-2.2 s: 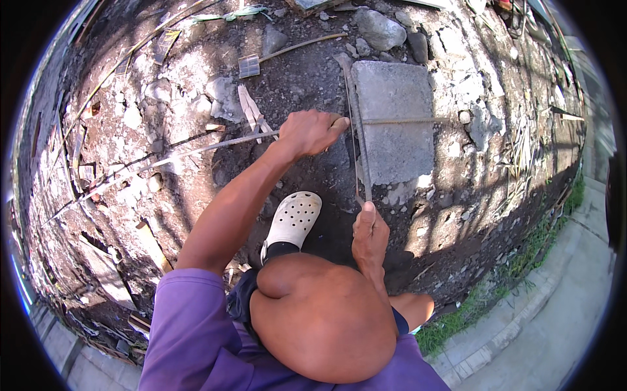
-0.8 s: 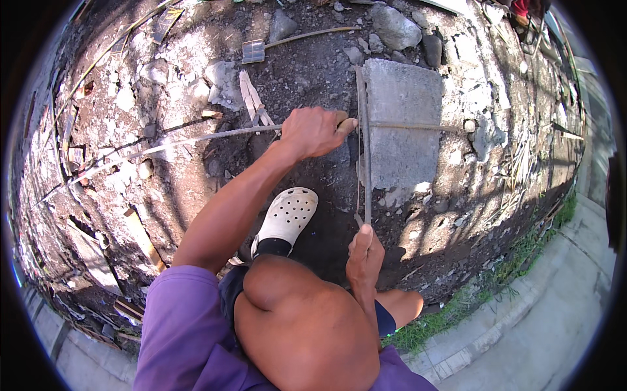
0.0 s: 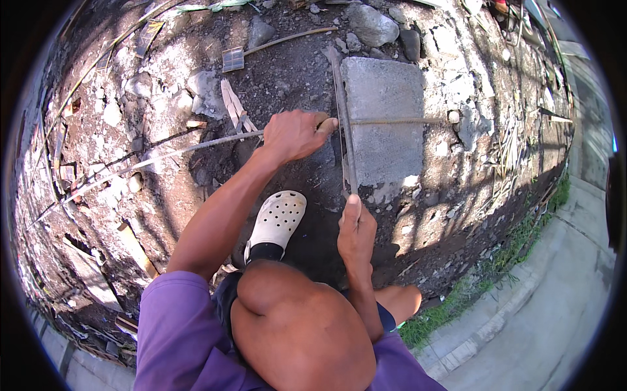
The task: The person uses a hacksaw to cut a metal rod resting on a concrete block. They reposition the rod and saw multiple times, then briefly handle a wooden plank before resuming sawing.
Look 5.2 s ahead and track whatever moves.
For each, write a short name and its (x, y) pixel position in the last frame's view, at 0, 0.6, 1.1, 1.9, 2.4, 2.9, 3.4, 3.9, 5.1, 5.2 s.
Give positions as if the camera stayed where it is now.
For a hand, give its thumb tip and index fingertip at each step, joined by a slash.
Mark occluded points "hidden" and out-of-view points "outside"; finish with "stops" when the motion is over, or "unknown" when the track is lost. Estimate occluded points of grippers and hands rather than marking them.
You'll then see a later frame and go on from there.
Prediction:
metal-frame hacksaw: (345, 124) (343, 96) (345, 116) (386, 120) (326, 132) (318, 139) (331, 130) (324, 122) (322, 117) (323, 148)
long steel rebar rod: (214, 143) (212, 142) (212, 142) (206, 145) (209, 142) (200, 133) (188, 138) (188, 145) (196, 155) (194, 154)
left hand: (335, 122)/(320, 129) (337, 122)/(321, 128) (335, 123)/(320, 129) (300, 138)/(279, 136) (264, 140)/(241, 140) (245, 136)/(229, 136) (258, 123)/(237, 124) (266, 131)/(248, 130) (268, 148)/(254, 150) (267, 149)/(253, 151)
right hand: (354, 203)/(345, 223) (353, 177)/(345, 198) (354, 198)/(347, 219) (382, 209)/(357, 227) (340, 212)/(333, 230) (335, 222)/(330, 236) (342, 194)/(328, 209) (335, 194)/(322, 213) (332, 198)/(327, 222) (331, 227)/(327, 249)

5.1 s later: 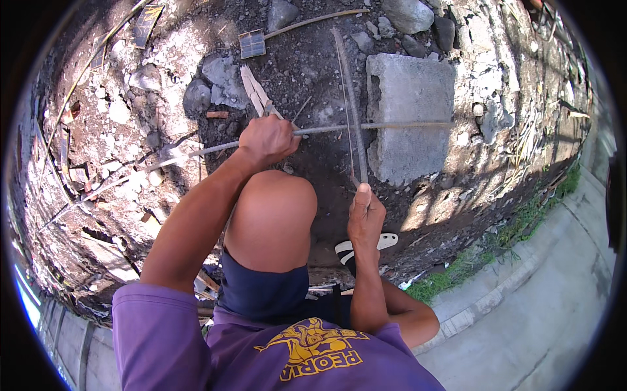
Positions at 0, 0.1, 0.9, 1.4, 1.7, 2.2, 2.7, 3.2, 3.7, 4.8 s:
metal-frame hacksaw: (352, 109) (352, 141) (349, 109) (349, 103) (351, 184) (346, 110) (348, 107) (355, 103) (350, 97) (353, 136)
right hand: (360, 194)/(353, 211) (359, 221)/(352, 235) (362, 196)/(355, 215) (357, 193)/(352, 212) (353, 244)/(349, 256) (347, 180)/(341, 199) (351, 180)/(345, 197) (367, 176)/(358, 205) (357, 181)/(350, 200) (361, 219)/(354, 231)

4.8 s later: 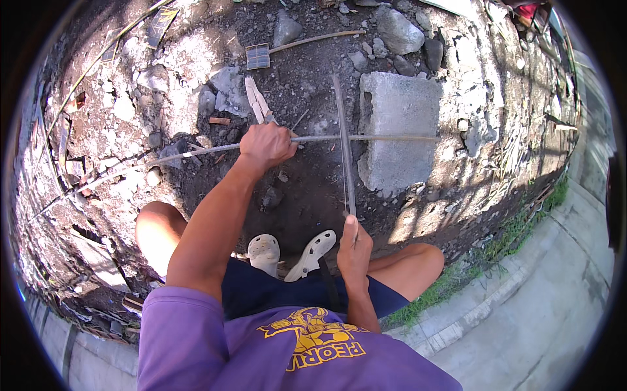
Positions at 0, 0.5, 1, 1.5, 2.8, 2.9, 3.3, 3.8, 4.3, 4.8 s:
metal-frame hacksaw: (346, 147) (367, 109) (347, 111) (347, 101) (349, 172) (358, 146) (352, 128) (346, 131) (339, 129) (333, 142)
long steel rebar rod: (218, 149) (219, 148) (219, 148) (219, 150) (220, 149) (220, 149) (218, 148) (216, 150) (217, 151) (266, 75)
left hand: (291, 144)/(283, 145) (293, 145)/(283, 143) (296, 145)/(278, 142) (294, 145)/(279, 144) (295, 145)/(280, 146) (295, 145)/(280, 144) (295, 144)/(277, 143) (305, 147)/(280, 142) (302, 135)/(281, 131) (246, 95)/(234, 98)
right hand: (352, 224)/(344, 237) (374, 182)/(361, 209) (351, 186)/(342, 205) (347, 179)/(340, 198) (353, 245)/(343, 260) (358, 220)/(347, 240) (356, 198)/(348, 224) (350, 202)/(340, 221) (345, 204)/(337, 216) (340, 222)/(327, 219)

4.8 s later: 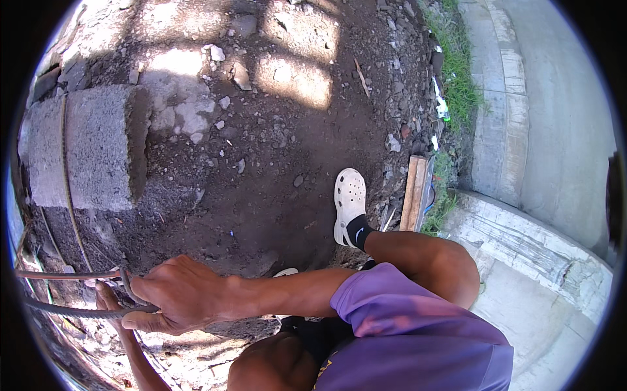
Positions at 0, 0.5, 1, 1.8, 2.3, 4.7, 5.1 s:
metal-frame hacksaw: (73, 295) (139, 157) (217, 116) (228, 117) stops
long steel rebar rod: (86, 262) (61, 259) hidden hidden hidden (92, 279) (98, 285)
long dark-faced wooden plank: (417, 194) (417, 194) (417, 194) (425, 232) (413, 233) (388, 155) (375, 185)
left hand: (99, 287)/(109, 287) (96, 283)/(89, 285) (102, 256)/(82, 246) (126, 208)/(103, 203) (128, 176)/(102, 169) (92, 263)/(102, 284) (94, 266)/(111, 290)
right hand: (133, 321)/(162, 295) (192, 224)/(214, 226) (228, 174)/(240, 180) (424, 199)/(416, 205) (414, 212)/(401, 208) (396, 111)/(386, 113) (387, 146)/(386, 157)

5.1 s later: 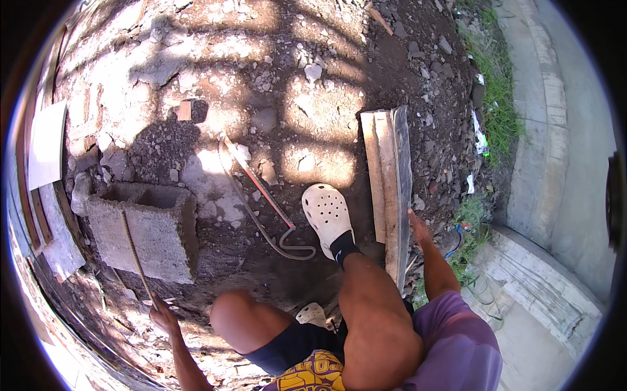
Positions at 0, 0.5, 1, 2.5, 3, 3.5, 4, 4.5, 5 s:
long steel rebar rod: (155, 305) (149, 305) (152, 303) (168, 308) (172, 330) (172, 330) (174, 335) (180, 323) (180, 319)
gray hollow concrete block: (143, 233) (143, 233) (143, 233) (143, 233) (143, 233) (143, 233) (142, 234) (157, 211) (156, 216)
long dark-faced wooden plank: (396, 239) (407, 249) (409, 234) (356, 206) (356, 219) stops
left hand: (153, 292)/(165, 307) (150, 292)/(161, 309) (151, 292)/(164, 308) (160, 294)/(167, 300) (158, 288)/(163, 290) (156, 286)/(163, 289) (155, 289)/(165, 298) (169, 265)/(183, 277) (163, 260)/(178, 271)
right hand: (411, 206)/(413, 209) (414, 236)/(415, 231) (413, 223)/(422, 229) (395, 217)/(398, 209) (403, 202)/(408, 203) (288, 168)/(288, 159) (158, 233)/(176, 192) (173, 179)/(186, 131) (228, 172)/(226, 155)

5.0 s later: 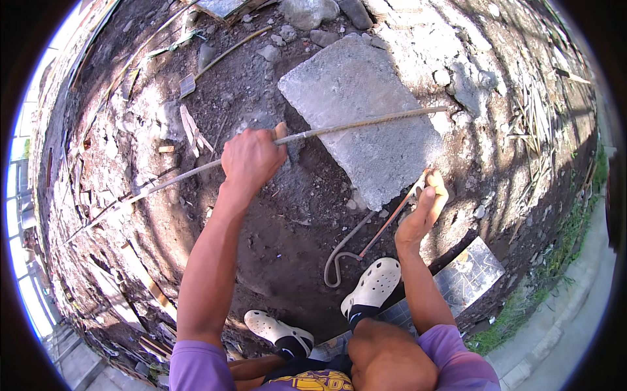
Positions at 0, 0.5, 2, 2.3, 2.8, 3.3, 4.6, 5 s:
metal-frame hacksaw: (372, 227) (371, 226) hidden hidden hidden (277, 318) hidden hidden
long steel rebar rod: (204, 168) (172, 182) (97, 263) stops
long dark-faced wooden plank: (407, 313) (407, 313) (260, 373) (257, 373) (258, 373) (262, 372) (264, 371) (252, 377)
left hand: (284, 129)/(265, 149) (288, 164)/(264, 127) (288, 360)/(293, 376) (290, 360)/(292, 377) stops
right hand: (429, 190)/(428, 178) (318, 291)/(339, 288) (221, 256)/(222, 244) (202, 265)/(201, 250) (247, 268)/(247, 258) (230, 273)/(229, 263) (229, 263)/(219, 254) (239, 267)/(232, 251)

